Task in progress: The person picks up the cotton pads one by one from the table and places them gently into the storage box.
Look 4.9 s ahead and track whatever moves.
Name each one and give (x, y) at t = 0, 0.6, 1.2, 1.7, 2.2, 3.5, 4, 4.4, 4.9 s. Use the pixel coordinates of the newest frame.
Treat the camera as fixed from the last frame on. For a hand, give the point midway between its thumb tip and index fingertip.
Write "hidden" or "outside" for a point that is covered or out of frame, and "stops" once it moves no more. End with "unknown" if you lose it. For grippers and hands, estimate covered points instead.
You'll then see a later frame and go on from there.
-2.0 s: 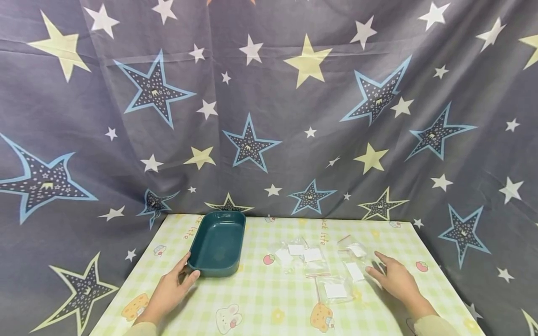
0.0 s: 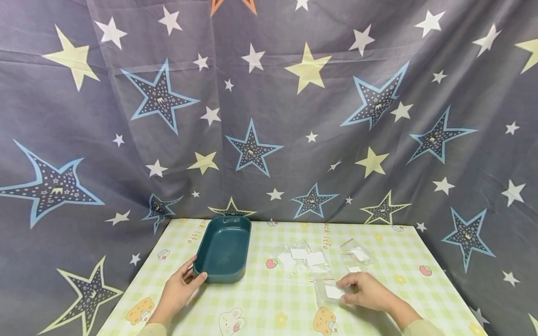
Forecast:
cotton pad in clear bag: (331, 292) (307, 258) (277, 237) (250, 234) (243, 240) (230, 261) stops
right hand: (330, 292) (306, 261) (274, 241) (247, 240) (239, 243) (232, 254) stops

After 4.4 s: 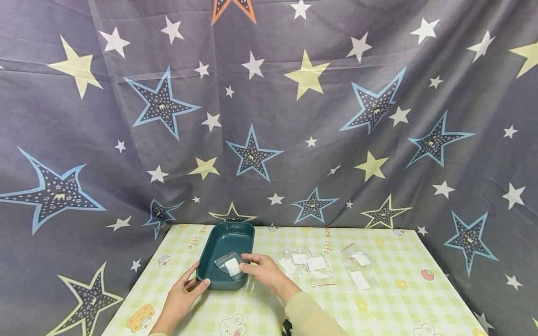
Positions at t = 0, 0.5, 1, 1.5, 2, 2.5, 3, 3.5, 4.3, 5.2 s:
cotton pad in clear bag: (317, 266) (317, 266) (317, 266) (317, 266) (317, 266) (317, 266) (317, 266) (316, 265) (321, 265) (317, 251)
right hand: (235, 259) (234, 259) (241, 258) (252, 261) (274, 268) (310, 261) (321, 271) (317, 269) (322, 266) (315, 249)

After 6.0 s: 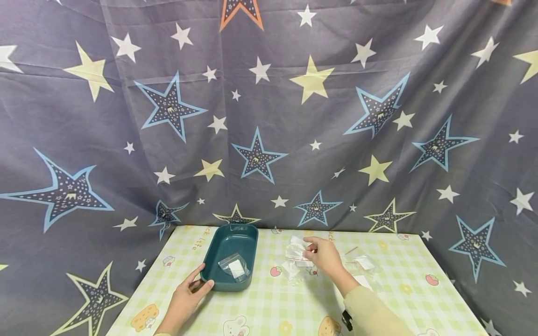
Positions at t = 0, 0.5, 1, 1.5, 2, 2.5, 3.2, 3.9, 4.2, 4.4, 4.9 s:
cotton pad in clear bag: (297, 247) (278, 245) (268, 245) (249, 248) (233, 253) (227, 253) (220, 265) stops
right hand: (297, 245) (278, 245) (268, 246) (251, 250) (235, 256) (227, 256) (225, 260) (226, 258) (229, 256) (233, 256) (253, 258)

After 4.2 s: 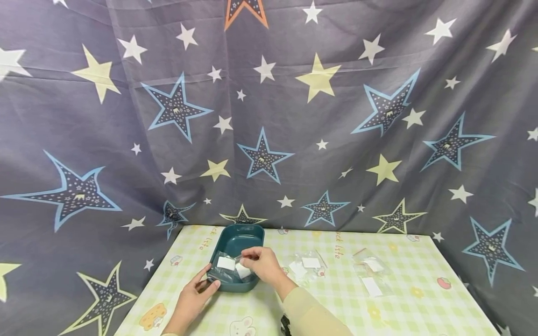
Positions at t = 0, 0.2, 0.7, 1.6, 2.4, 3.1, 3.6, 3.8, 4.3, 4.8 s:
cotton pad in clear bag: (311, 262) (311, 262) (311, 262) (321, 258) (325, 259) (324, 258) (325, 257) (326, 257) (315, 247) (289, 236)
right hand: (235, 256) (239, 256) (259, 258) (317, 251) (324, 259) (325, 260) (327, 260) (326, 258) (316, 246) (290, 236)

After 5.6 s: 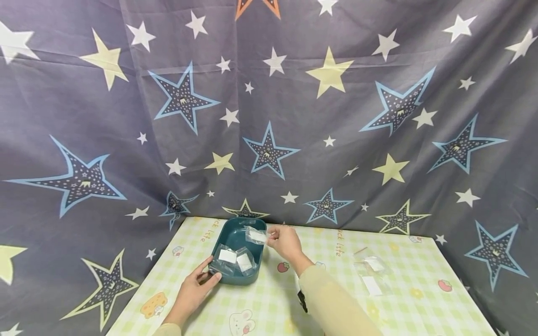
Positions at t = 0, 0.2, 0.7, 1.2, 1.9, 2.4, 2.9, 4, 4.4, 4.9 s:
cotton pad in clear bag: (256, 236) (254, 239) (247, 237) (243, 246) stops
right hand: (261, 236) (257, 238) (251, 238) (249, 236) (279, 242) (321, 246) (316, 257) (300, 264) stops

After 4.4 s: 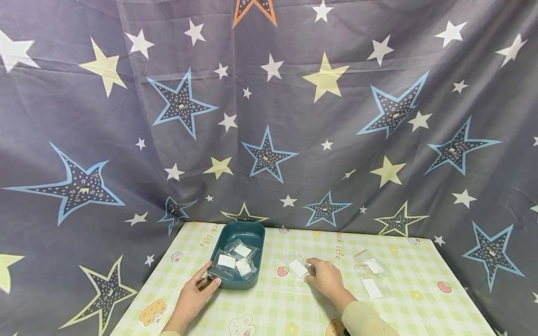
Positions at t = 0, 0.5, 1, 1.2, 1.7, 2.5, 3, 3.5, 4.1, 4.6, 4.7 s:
cotton pad in clear bag: (298, 268) (299, 268) (299, 268) (300, 267) (298, 261) (267, 246) (240, 255) (235, 263) stops
right hand: (298, 268) (299, 268) (301, 269) (301, 268) (298, 259) (269, 246) (244, 256) (239, 264) stops

